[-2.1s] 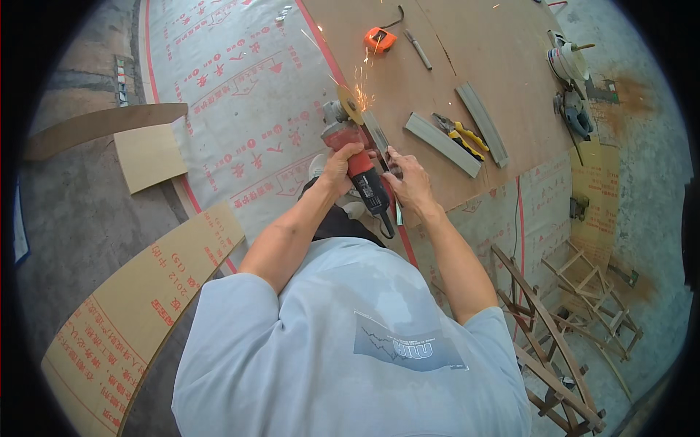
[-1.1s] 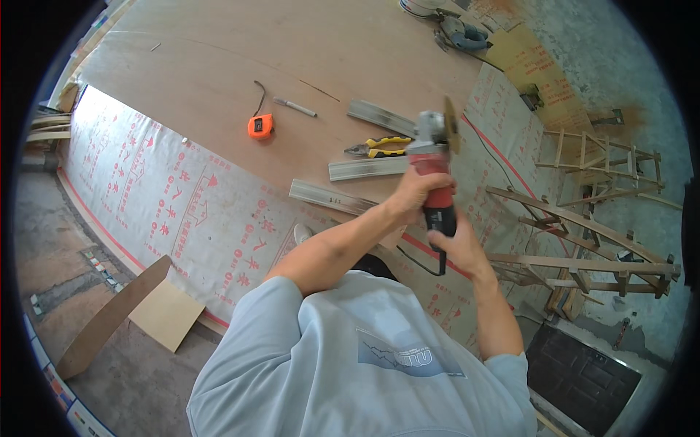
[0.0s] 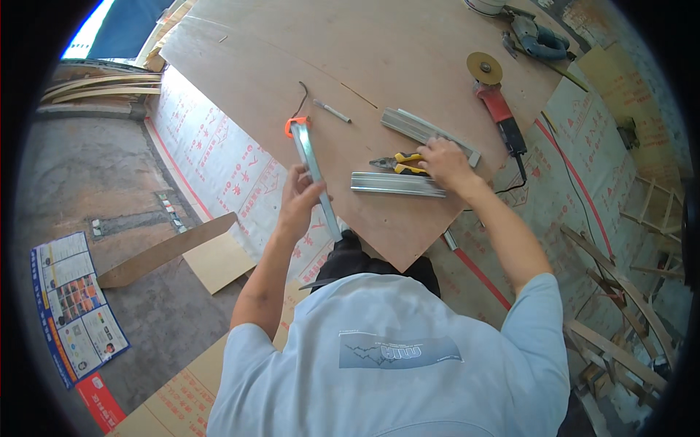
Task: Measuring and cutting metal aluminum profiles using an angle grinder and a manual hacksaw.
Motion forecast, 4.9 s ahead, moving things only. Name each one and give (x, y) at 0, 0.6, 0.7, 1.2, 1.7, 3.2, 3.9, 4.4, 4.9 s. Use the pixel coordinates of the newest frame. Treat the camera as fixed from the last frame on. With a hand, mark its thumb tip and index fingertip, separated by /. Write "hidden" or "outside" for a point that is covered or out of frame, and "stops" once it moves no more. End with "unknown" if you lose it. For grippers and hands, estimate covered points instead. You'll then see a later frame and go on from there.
yellow and black pliers: (402, 164) (422, 141) (406, 157) (388, 218) (371, 256) (371, 270) (359, 274) stops
short silver metal profile: (316, 178) (298, 106) (304, 99) (341, 118) (358, 133) (343, 135) (339, 159) stops
left hand: (327, 185)/(318, 169) (306, 93)/(309, 101) (320, 84)/(323, 93) (372, 96)/(369, 110) (383, 114)/(377, 113) (355, 100)/(376, 88) (332, 117)/(372, 108) (331, 121)/(372, 112) (330, 118)/(367, 113)
right hand: (424, 163)/(425, 149) (423, 185)/(433, 184) (391, 203)/(401, 203) (366, 249)/(377, 236) (349, 286)/(361, 271) (363, 286)/(361, 284) (345, 295)/(363, 287) (345, 296)/(361, 287) (348, 296)/(364, 296)

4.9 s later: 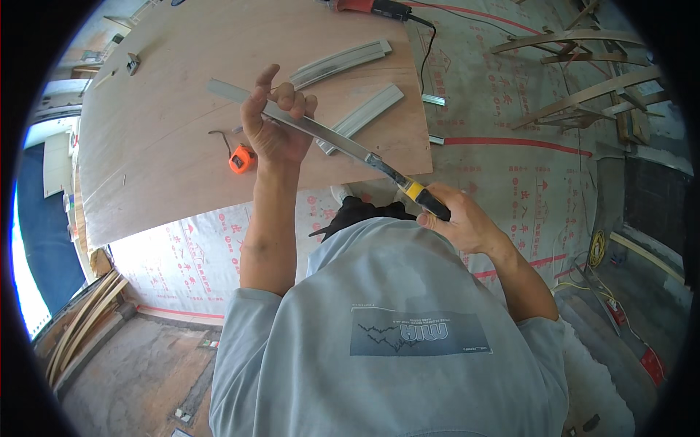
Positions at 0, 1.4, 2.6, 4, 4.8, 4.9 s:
yellow and black pliers: (410, 188) (444, 176) (403, 175) (410, 174) (411, 182) (412, 182)
short silver metal profile: (294, 118) (291, 136) (275, 142) stops
short silver metal profile: (361, 117) (361, 117) (319, 95) (298, 106) (303, 110) (304, 110)
left hand: (254, 93)/(278, 65) (311, 128)/(299, 105) (339, 87)/(327, 87) (275, 76)/(287, 59) (274, 88)/(301, 61) (279, 88)/(304, 64)
right hand: (418, 219)/(428, 208) (449, 199)/(457, 199) (406, 207)/(413, 207) (418, 210)/(423, 206) (417, 207)/(426, 202) (417, 204)/(427, 205)

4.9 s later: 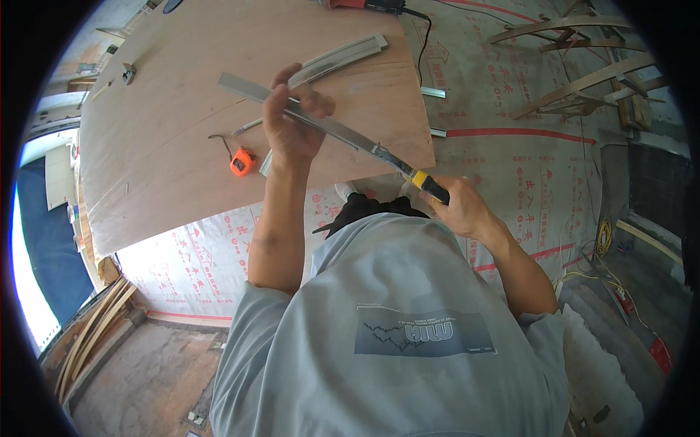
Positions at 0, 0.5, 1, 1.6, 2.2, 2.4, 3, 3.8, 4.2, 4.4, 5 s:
yellow and black pliers: (415, 177) (421, 189) (441, 194) (405, 171) (400, 170) (404, 173) (414, 180) (409, 172) (406, 173) (404, 174) (404, 179)
short silver metal profile: (299, 110) (339, 116) (327, 135) stops
short silver metal profile: (337, 57) (337, 57) (340, 55) (320, 84) (309, 95) (315, 94) (289, 87) (287, 106) (291, 102) (289, 102) (289, 110)
left hand: (273, 89)/(297, 64) (358, 124)/(339, 103) (334, 73)/(328, 51) (329, 69)/(327, 78) (326, 80)/(318, 81) (328, 69)/(316, 74) (297, 70)/(303, 58) (263, 80)/(273, 60) (269, 79)/(278, 60) (268, 80)/(279, 61) (269, 88)/(280, 70)
right hand: (420, 199)/(431, 199) (435, 211)/(444, 209) (445, 216)/(453, 214) (412, 203)/(413, 199) (404, 202)/(410, 193) (406, 198)/(413, 195) (420, 201)/(423, 205) (417, 203)/(427, 199) (416, 206)/(417, 196) stops

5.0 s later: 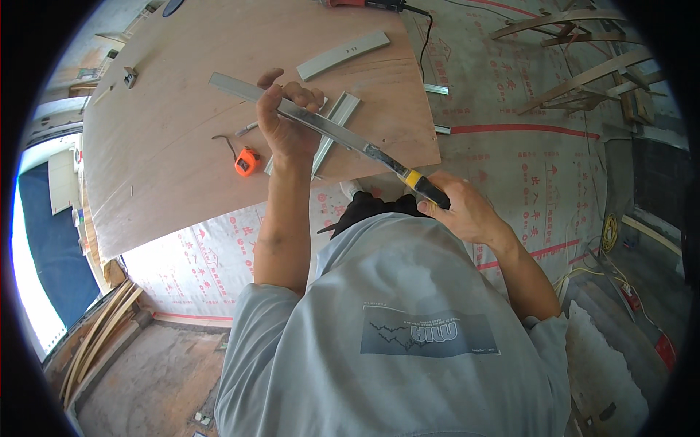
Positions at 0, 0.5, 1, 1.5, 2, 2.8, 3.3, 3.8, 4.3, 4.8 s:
yellow and black pliers: (409, 177) (410, 178) (415, 173) (430, 185) (446, 198) (409, 161) (418, 164) (428, 177) (416, 169) (418, 168)
short silver metal profile: (292, 110) (290, 113) (343, 125) (315, 125) (318, 133) stops
short silver metal profile: (343, 54) (343, 54) (343, 54) (343, 54) (340, 53) (306, 73) (330, 72) (304, 86) (304, 96) (308, 93)
left hand: (271, 88)/(282, 70) (268, 90)/(280, 73) (373, 140)/(358, 116) (324, 120)/(309, 99) (337, 67)/(333, 50) (340, 67)/(328, 69) (353, 48)/(319, 45) (286, 55)/(293, 46) (275, 71)/(287, 48) (278, 71)/(296, 48)
right hand: (419, 206)/(426, 192) (416, 206)/(427, 195) (427, 187)/(437, 189) (441, 206)/(449, 201) (453, 221)/(462, 219) (410, 196)/(414, 192) (418, 190)/(428, 194) (431, 198)/(433, 205) (423, 201)/(429, 191) (426, 193)/(433, 185)

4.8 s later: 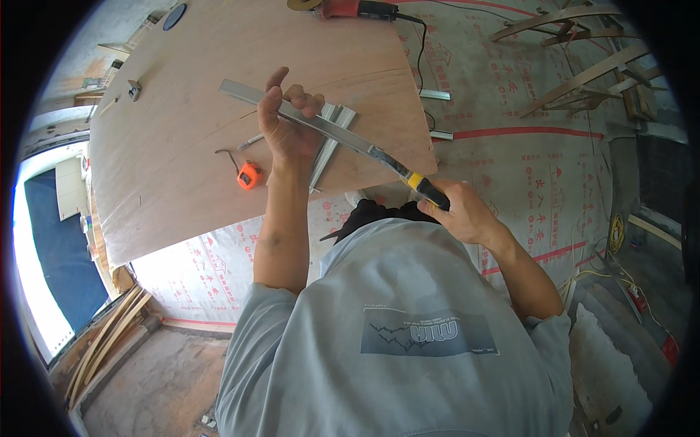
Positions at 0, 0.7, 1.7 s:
yellow and black pliers: (412, 179) (422, 152) (381, 88)
short silver metal profile: (297, 115) (298, 139) (210, 185)
left hand: (271, 91)/(287, 67) (311, 132)/(296, 114) outside
right hand: (420, 205)/(428, 196) (426, 175)/(434, 176) (383, 105)/(394, 106)

